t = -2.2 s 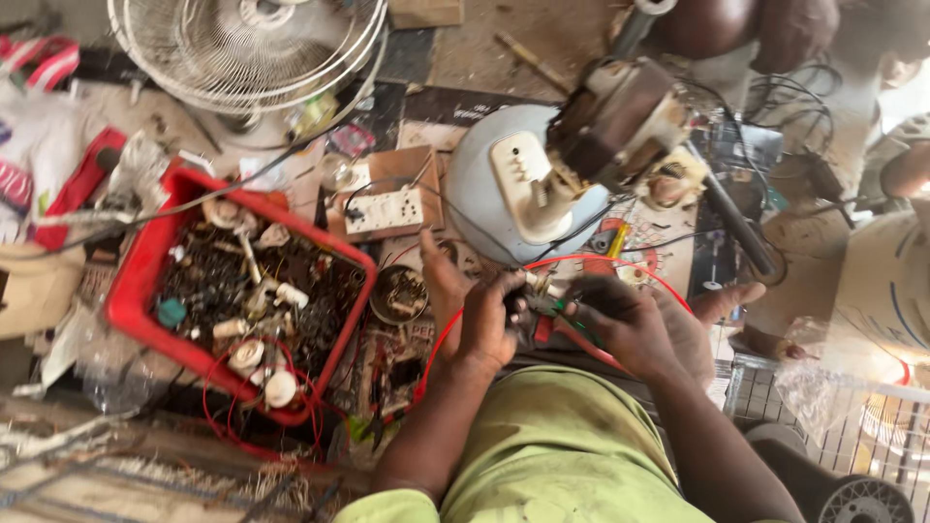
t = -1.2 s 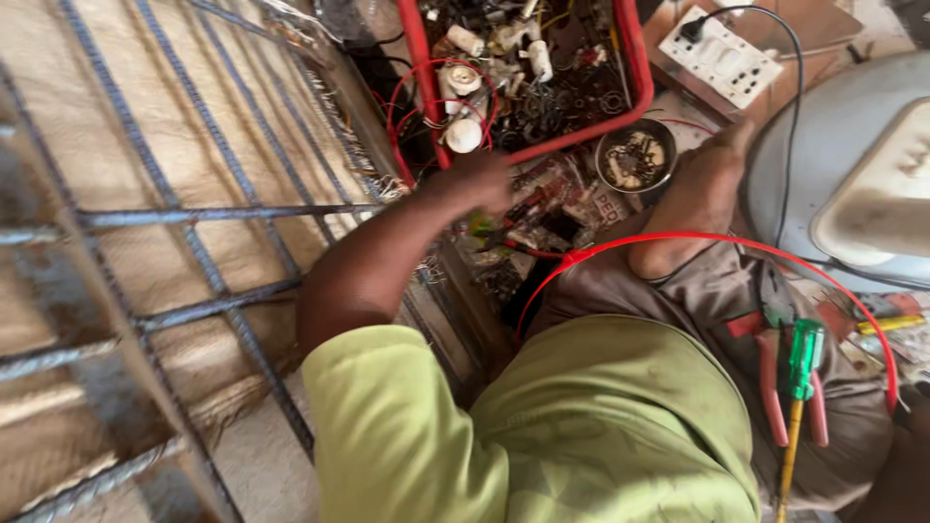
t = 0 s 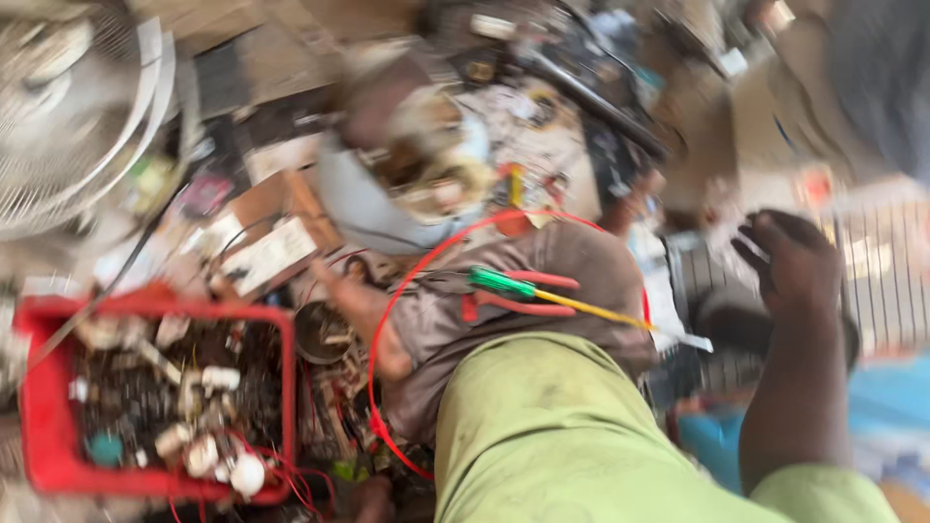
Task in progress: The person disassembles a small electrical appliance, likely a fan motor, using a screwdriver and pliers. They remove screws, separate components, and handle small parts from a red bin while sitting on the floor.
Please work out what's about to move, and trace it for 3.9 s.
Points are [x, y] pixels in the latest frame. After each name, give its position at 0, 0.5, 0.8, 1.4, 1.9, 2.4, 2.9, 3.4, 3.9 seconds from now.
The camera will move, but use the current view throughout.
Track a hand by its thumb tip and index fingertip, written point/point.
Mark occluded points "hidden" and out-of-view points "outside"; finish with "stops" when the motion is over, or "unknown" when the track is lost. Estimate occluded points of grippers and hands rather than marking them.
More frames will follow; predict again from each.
left hand: [391, 440]/[381, 450] [375, 372]/[359, 378] [379, 309]/[363, 314] [364, 285]/[346, 285] [549, 271]/[560, 270] [499, 301]/[522, 238] [473, 321]/[517, 257] [522, 355]/[537, 265] [484, 359]/[518, 278]
right hand: [766, 212]/[756, 203] [688, 299]/[695, 280] [613, 361]/[619, 359] [639, 342]/[646, 340] [576, 273]/[564, 216] [582, 305]/[567, 279] [555, 318]/[544, 305] [552, 317]/[545, 309] [532, 333]/[536, 326]

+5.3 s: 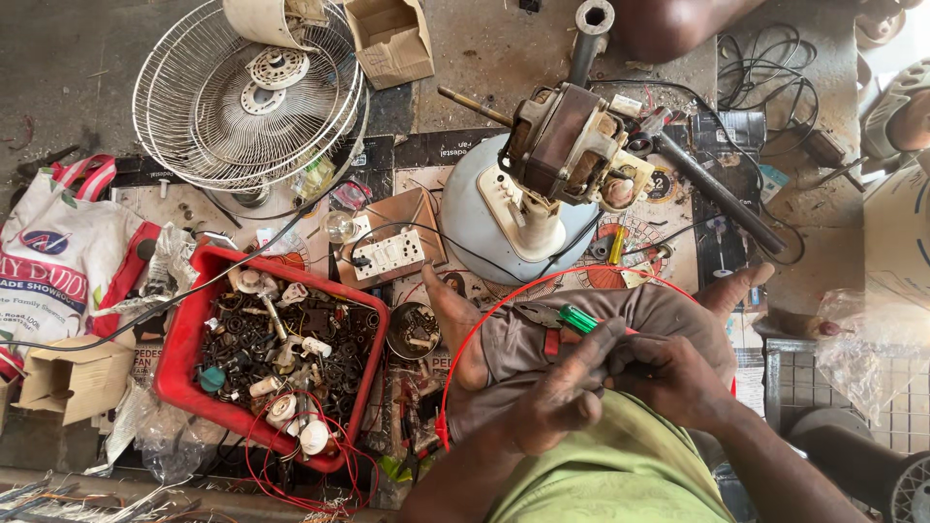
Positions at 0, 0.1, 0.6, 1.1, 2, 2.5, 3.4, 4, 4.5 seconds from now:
left hand: [585, 402]/[618, 323] [592, 406]/[620, 326] [509, 355]/[590, 299] [499, 355]/[577, 287] [528, 346]/[598, 313] [538, 351]/[597, 320] [554, 361]/[600, 320] [521, 332]/[591, 311] [516, 325]/[588, 307]
right hand: [612, 386]/[615, 378] [614, 388]/[615, 381] [621, 379]/[616, 367] [617, 369]/[612, 353] [605, 405]/[610, 392] [608, 404]/[611, 396] [607, 401]/[609, 392] [613, 396]/[609, 390] [610, 393]/[608, 381]

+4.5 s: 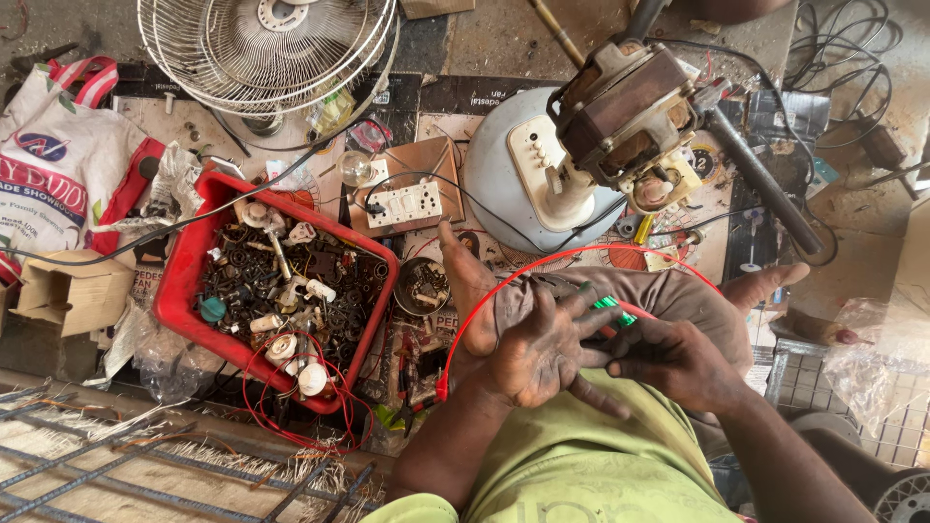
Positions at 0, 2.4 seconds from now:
left hand: [536, 298]/[608, 287] [535, 244]/[621, 277]
right hand: [616, 374]/[614, 362] [609, 330]/[611, 337]

